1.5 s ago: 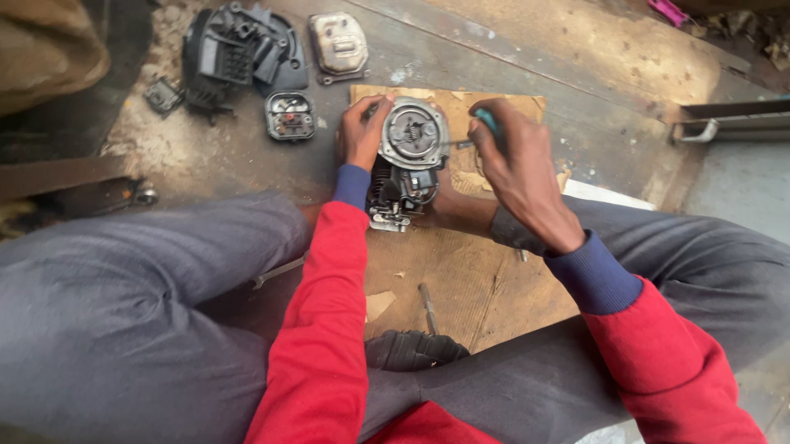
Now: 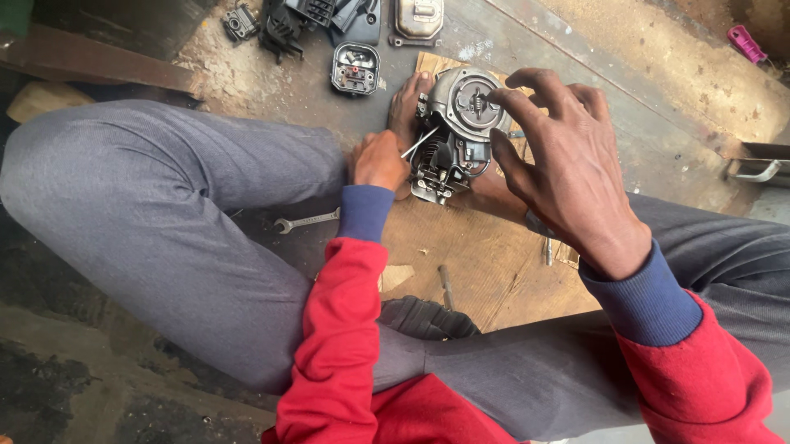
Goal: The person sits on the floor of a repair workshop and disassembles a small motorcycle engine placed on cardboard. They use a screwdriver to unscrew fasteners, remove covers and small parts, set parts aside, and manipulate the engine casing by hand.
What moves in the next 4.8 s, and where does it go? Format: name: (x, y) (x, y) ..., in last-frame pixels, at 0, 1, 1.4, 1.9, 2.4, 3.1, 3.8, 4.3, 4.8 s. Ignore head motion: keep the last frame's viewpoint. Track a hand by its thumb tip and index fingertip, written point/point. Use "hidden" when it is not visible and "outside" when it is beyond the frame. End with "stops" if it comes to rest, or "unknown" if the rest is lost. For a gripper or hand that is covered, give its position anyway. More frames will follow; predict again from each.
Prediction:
teal-handled screwdriver: (409, 150) (404, 140) (404, 136) (398, 137) (404, 144) (408, 152) (400, 169) (414, 158) (411, 156)
left hand: (404, 163)/(396, 147) (388, 140)/(388, 138) (396, 138)/(399, 125) (397, 138)/(372, 125) (402, 149)/(388, 141) (406, 153)/(389, 146) (388, 184)/(378, 172) (409, 170)/(403, 162) (405, 163)/(393, 154)
right hand: (497, 142)/(494, 96) (512, 133)/(515, 84) (514, 136)/(518, 87) (510, 134)/(512, 81) (468, 107)/(504, 69) (463, 118)/(479, 80) (470, 121)/(469, 78) stops

